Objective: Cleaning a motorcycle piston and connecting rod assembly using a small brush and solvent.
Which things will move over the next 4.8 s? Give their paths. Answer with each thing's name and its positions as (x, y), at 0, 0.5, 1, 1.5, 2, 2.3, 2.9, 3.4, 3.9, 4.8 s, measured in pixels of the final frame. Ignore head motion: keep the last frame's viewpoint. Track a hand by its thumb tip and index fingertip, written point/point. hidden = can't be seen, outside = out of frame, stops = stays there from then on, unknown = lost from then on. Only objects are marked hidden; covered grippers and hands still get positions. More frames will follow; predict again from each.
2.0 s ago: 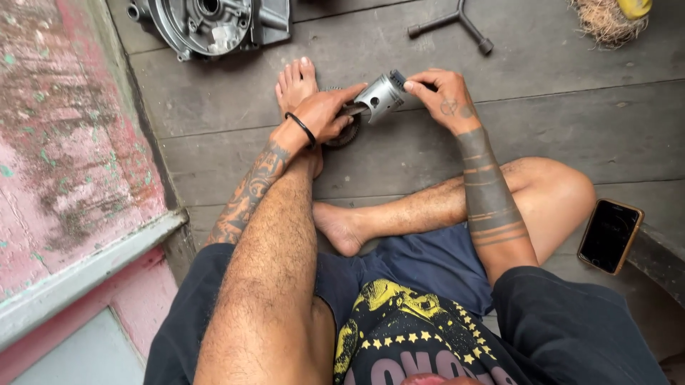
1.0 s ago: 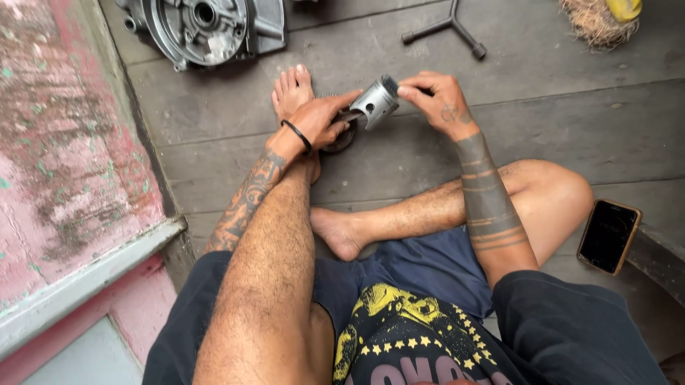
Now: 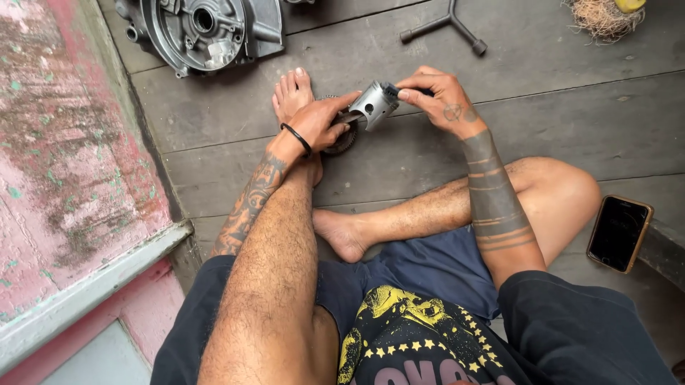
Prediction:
small blue-handled brush: (421, 92) (422, 90) (420, 92) (423, 95) (421, 94) (422, 96) (429, 102) (456, 99) (467, 116) (463, 135)
left hand: (342, 126)/(353, 87) (343, 125)/(353, 88) (343, 126)/(354, 88) (342, 125)/(354, 88) (341, 123)/(353, 86) (341, 125)/(352, 88) (349, 117)/(345, 85) (338, 127)/(341, 100) (259, 172)/(251, 144) unknown
right hand: (403, 92)/(399, 86) (404, 88)/(401, 86) (403, 88)/(396, 92) (407, 88)/(402, 92) (405, 95)/(402, 94) (403, 100)/(400, 98) (421, 101)/(420, 98) (458, 95)/(453, 98) (467, 116)/(464, 115) (467, 144)/(462, 141)

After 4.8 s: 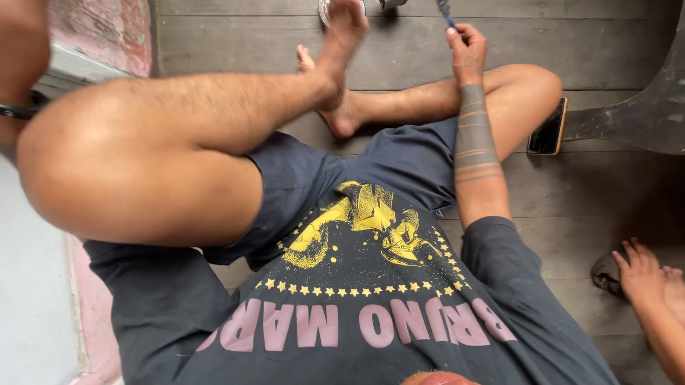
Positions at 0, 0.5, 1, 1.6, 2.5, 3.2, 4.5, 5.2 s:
piston, connecting rod and crank gear assembly: (366, 5) (366, 5) (366, 5) outside outside outside outside outside
small blue-handled brush: (449, 21) hidden hidden outside (454, 8) (455, 9) outside outside

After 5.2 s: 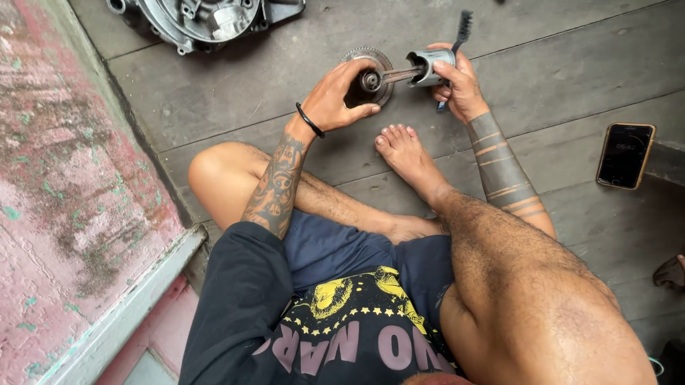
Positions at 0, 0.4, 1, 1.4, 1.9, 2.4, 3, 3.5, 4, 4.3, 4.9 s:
piston, connecting rod and crank gear assembly: (396, 77) (395, 82) (395, 82) (405, 80) (404, 72) (387, 60) (395, 54) (421, 52) (422, 47) (426, 44) (420, 44)
small blue-handled brush: (455, 51) (459, 66) (455, 72) (453, 68) (459, 65) (464, 72) (421, 69) (442, 74) (450, 57) (451, 61) (445, 63)
left hand: (374, 110)/(374, 70) (366, 100)/(369, 69) (369, 100)/(372, 72) (399, 73)/(392, 50) (394, 51)/(396, 67) (347, 30)/(373, 37) (353, 32)/(380, 28) (389, 33)/(406, 43) (397, 45)/(408, 32) (407, 63)/(411, 34) (411, 71)/(398, 14)
right hand: (438, 65)/(431, 48) (439, 79)/(435, 62) (439, 78)/(436, 64) (437, 76)/(436, 63) (444, 69)/(446, 57) (379, 154)/(379, 142) (401, 79)/(405, 56) (385, 151)/(383, 140) stops

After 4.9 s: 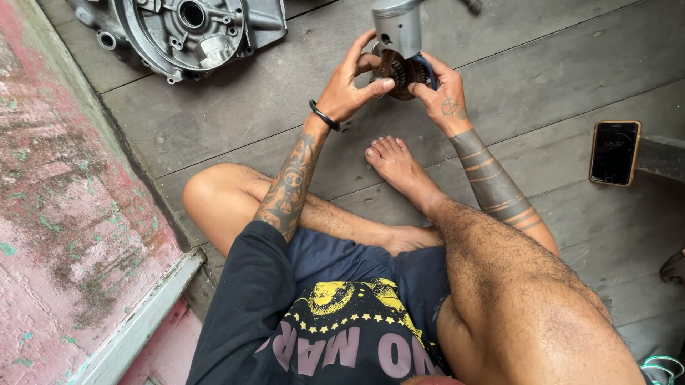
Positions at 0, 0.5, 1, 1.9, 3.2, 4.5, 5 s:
piston, connecting rod and crank gear assembly: (399, 56) (376, 66) (378, 76) (412, 72) (418, 73) (381, 80) (379, 79)
small blue-handled brush: (428, 71) (422, 68) (422, 52) (404, 49) (439, 49) (504, 78) (504, 78)
Y-shaped socket wrench: hidden hidden outside outside outside hidden (445, 7)
left hand: (390, 85)/(374, 30) (337, 52)/(349, 45) (350, 87)/(337, 60) (398, 111)/(360, 105) (419, 83)/outside (367, 90)/(351, 22) (368, 91)/(352, 19)
right hand: (372, 163)/(371, 151) (376, 161)/(374, 151) (426, 70)/(408, 40) (427, 30)/(401, 28) (437, 45)/(424, 47) unknown

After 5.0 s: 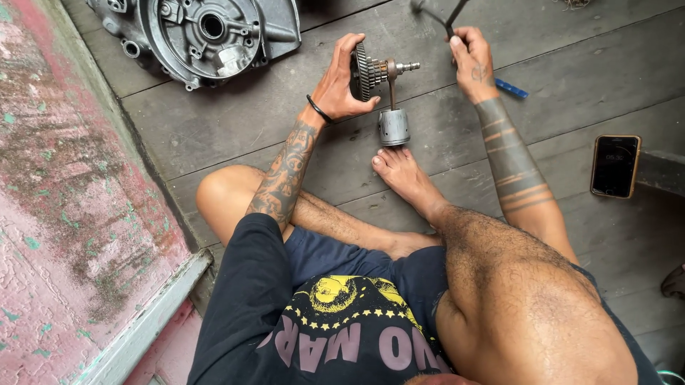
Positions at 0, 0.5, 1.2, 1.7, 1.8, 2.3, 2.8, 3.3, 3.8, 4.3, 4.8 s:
Y-shaped socket wrench: (447, 24) (428, 64) (413, 59) (424, 60) (425, 67) (406, 63) (407, 62) (398, 70) (400, 61) (397, 61) (417, 52)
left hand: (377, 101)/(363, 35) (376, 98)/(359, 35) (376, 100)/(360, 38) (377, 101)/(359, 40) (376, 100)/(359, 39) (383, 96)/(359, 36) (386, 95)/(358, 32) (387, 94)/(358, 33) (385, 86)/(354, 29) (389, 85)/(352, 26) (382, 86)/(351, 26)
right hand: (454, 40)/(447, 39) (430, 81)/(429, 77) (412, 77)/(411, 71) (424, 78)/(424, 71) (426, 86)/(427, 79) (411, 82)/(409, 74) (410, 80)/(410, 74) (406, 87)/(403, 77) (406, 79)/(406, 74) (404, 80)/(402, 68) (424, 66)/(418, 55)

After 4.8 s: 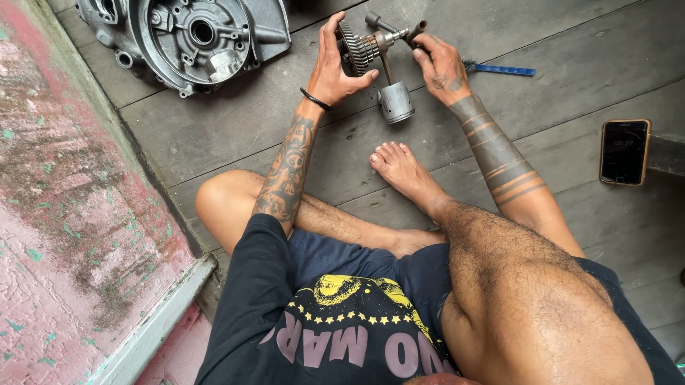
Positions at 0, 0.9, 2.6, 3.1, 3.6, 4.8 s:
Y-shaped socket wrench: (408, 36) (422, 28) outside outside stops
round silver engine cover: hidden outside outside outside hidden (399, 22)
left hand: (377, 74)/(342, 13) (375, 78)/(345, 13) (375, 83)/(343, 17) (372, 90)/(341, 24) (370, 90)/(340, 26) (364, 91)/(334, 26)
right hand: (418, 52)/(412, 40) (429, 37)/(421, 34) outside outside unknown

